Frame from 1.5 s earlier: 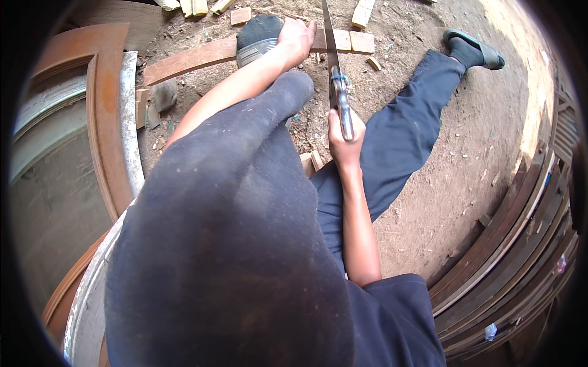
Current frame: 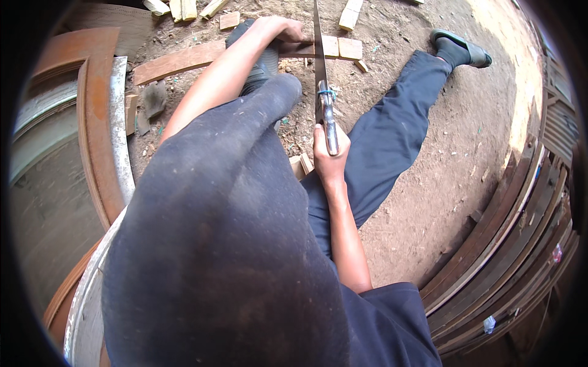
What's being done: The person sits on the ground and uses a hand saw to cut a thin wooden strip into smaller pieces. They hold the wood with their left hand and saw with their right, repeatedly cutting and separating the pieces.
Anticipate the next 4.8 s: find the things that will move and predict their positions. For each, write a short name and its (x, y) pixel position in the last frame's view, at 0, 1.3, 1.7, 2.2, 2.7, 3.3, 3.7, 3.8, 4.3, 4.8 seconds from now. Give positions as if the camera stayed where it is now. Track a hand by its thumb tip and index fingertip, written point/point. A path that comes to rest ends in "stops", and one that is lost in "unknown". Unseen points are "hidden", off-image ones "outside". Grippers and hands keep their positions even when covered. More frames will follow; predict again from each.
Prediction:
hand saw: (322, 83) (323, 72) (324, 71) (324, 72) (326, 91) (324, 68) (324, 68) (327, 79) (326, 66) (325, 88)
left hand: (305, 39)/(291, 38) (318, 44)/(294, 40) (316, 43)/(293, 39) (314, 44)/(293, 41) (315, 45)/(292, 42) (314, 42)/(290, 42) (314, 41)/(292, 42) (316, 39)/(292, 41) (294, 67)/(296, 34) (292, 46)/(295, 33)
right hand: (318, 127)/(318, 132) (318, 113)/(320, 124) (319, 113)/(321, 123) (317, 114)/(319, 122) (321, 136)/(321, 142) (319, 109)/(322, 122) (320, 108)/(322, 120) (322, 121)/(323, 131) (322, 107)/(321, 115) (322, 133)/(322, 141)

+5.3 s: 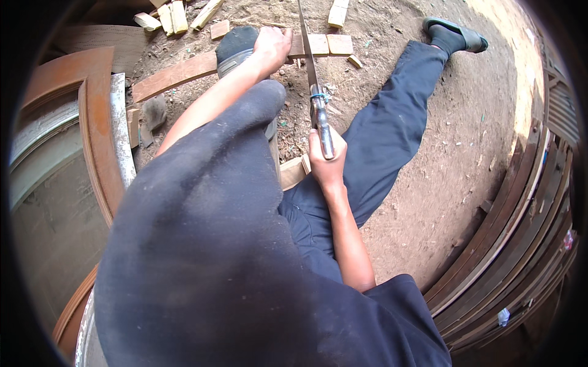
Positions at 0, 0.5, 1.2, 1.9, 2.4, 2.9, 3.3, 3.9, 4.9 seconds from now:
hand saw: (314, 86) (312, 82) (311, 59) (317, 73) (315, 65) (315, 62) (316, 61) (311, 57) (321, 91)
right hand: (313, 130)/(315, 140) (309, 126)/(312, 136) (309, 100)/(311, 110) (319, 116)/(321, 125) (316, 106)/(320, 116) (316, 103)/(319, 111) (315, 100)/(318, 109) (315, 101)/(318, 110) (324, 135)/(327, 145)

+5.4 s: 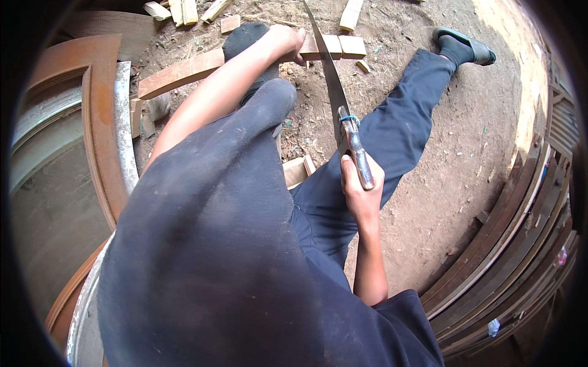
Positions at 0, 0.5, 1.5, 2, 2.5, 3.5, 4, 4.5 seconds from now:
hand saw: (342, 108) (334, 108) (332, 99) (351, 106) (343, 126) (353, 131) (346, 113) (339, 109)
left hand: (301, 65)/(294, 36) (296, 66)/(293, 34) (287, 48)/(294, 31) (300, 64)/(303, 43) (296, 66)/(302, 51) (297, 58)/(299, 41) (297, 59)/(298, 39) (293, 58)/(296, 38)
right hand: (345, 161)/(345, 168) (336, 160)/(337, 171) (336, 150)/(337, 159) (360, 157)/(363, 169) (348, 178)/(352, 190) (357, 186)/(359, 197) (355, 166)/(356, 181) (345, 160)/(347, 174)

